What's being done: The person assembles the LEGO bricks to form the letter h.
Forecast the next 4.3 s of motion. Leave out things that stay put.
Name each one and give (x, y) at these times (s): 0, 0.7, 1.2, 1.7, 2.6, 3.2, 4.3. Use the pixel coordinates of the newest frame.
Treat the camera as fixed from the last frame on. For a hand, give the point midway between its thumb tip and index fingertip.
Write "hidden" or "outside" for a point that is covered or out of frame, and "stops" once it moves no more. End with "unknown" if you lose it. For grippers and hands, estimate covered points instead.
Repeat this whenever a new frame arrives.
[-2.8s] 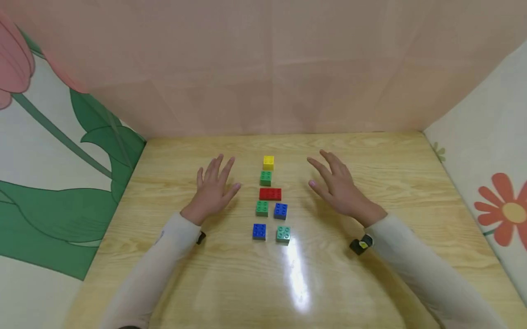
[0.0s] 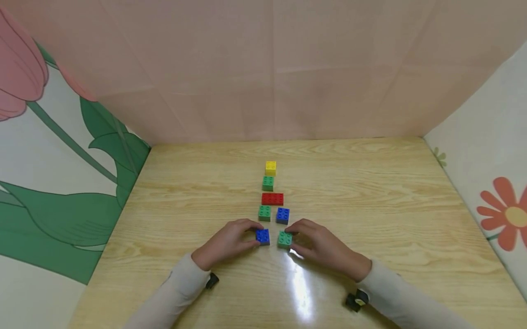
green square LEGO brick: (285, 239) (276, 236) (272, 233) (270, 233) stops
right hand: (298, 241) (290, 236) (286, 234) (284, 234) stops

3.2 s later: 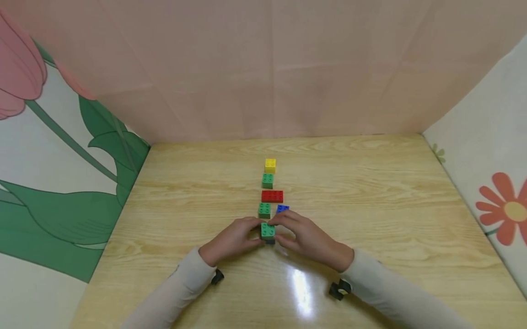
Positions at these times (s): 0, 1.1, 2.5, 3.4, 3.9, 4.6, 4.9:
blue square LEGO brick: (268, 242) (269, 242) hidden hidden hidden (264, 241) (258, 237)
green square LEGO brick: (268, 231) (268, 230) (268, 231) (267, 231) (268, 232) (263, 230) (256, 227)
left hand: (278, 233) (278, 235) (278, 235) (279, 235) (279, 235) (273, 235) (266, 232)
right hand: (281, 232) (281, 232) (281, 233) (280, 234) (281, 232) (289, 217) (290, 216)

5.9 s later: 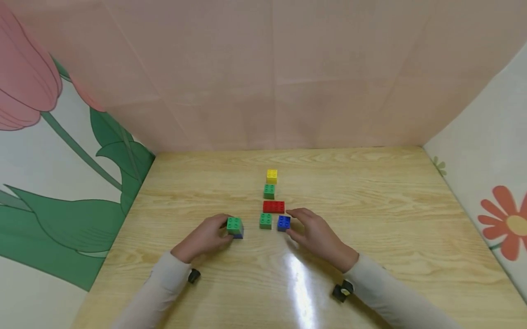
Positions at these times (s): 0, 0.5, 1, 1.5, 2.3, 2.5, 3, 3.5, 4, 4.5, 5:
green square LEGO brick: (266, 221) (266, 221) (266, 221) (266, 221) (266, 221) (266, 221) (266, 221) (266, 221) (267, 222) (272, 228) (276, 235)
left hand: (244, 231) (238, 228) (237, 223) (236, 213) (268, 212) (274, 215) (280, 220) (277, 219) (275, 221) (279, 228) (284, 233)

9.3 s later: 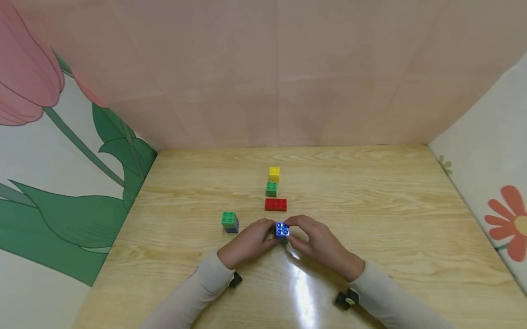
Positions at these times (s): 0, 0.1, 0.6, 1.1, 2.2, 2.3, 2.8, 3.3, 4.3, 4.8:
left hand: (289, 234) (289, 234) (289, 235) (289, 235) (290, 236) (290, 235) (289, 236) (291, 235) (290, 235) (286, 222)
right hand: (295, 232) (295, 232) (295, 231) (295, 231) (295, 231) (295, 231) (295, 232) (295, 231) (296, 231) (299, 219)

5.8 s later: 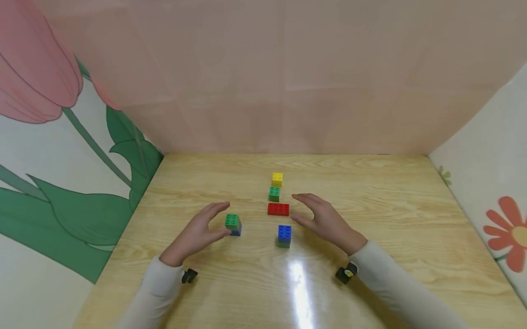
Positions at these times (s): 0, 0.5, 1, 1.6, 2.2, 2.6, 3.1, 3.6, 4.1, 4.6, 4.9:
green square LEGO brick: (232, 221) (232, 221) (232, 221) (232, 221) (233, 221) (234, 221) (235, 222) (236, 222) (239, 223) (241, 224) (243, 224)
left hand: (240, 217) (239, 221) (240, 221) (240, 221) (241, 221) (241, 221) (243, 223) (244, 222) (247, 223) (249, 224) (252, 225)

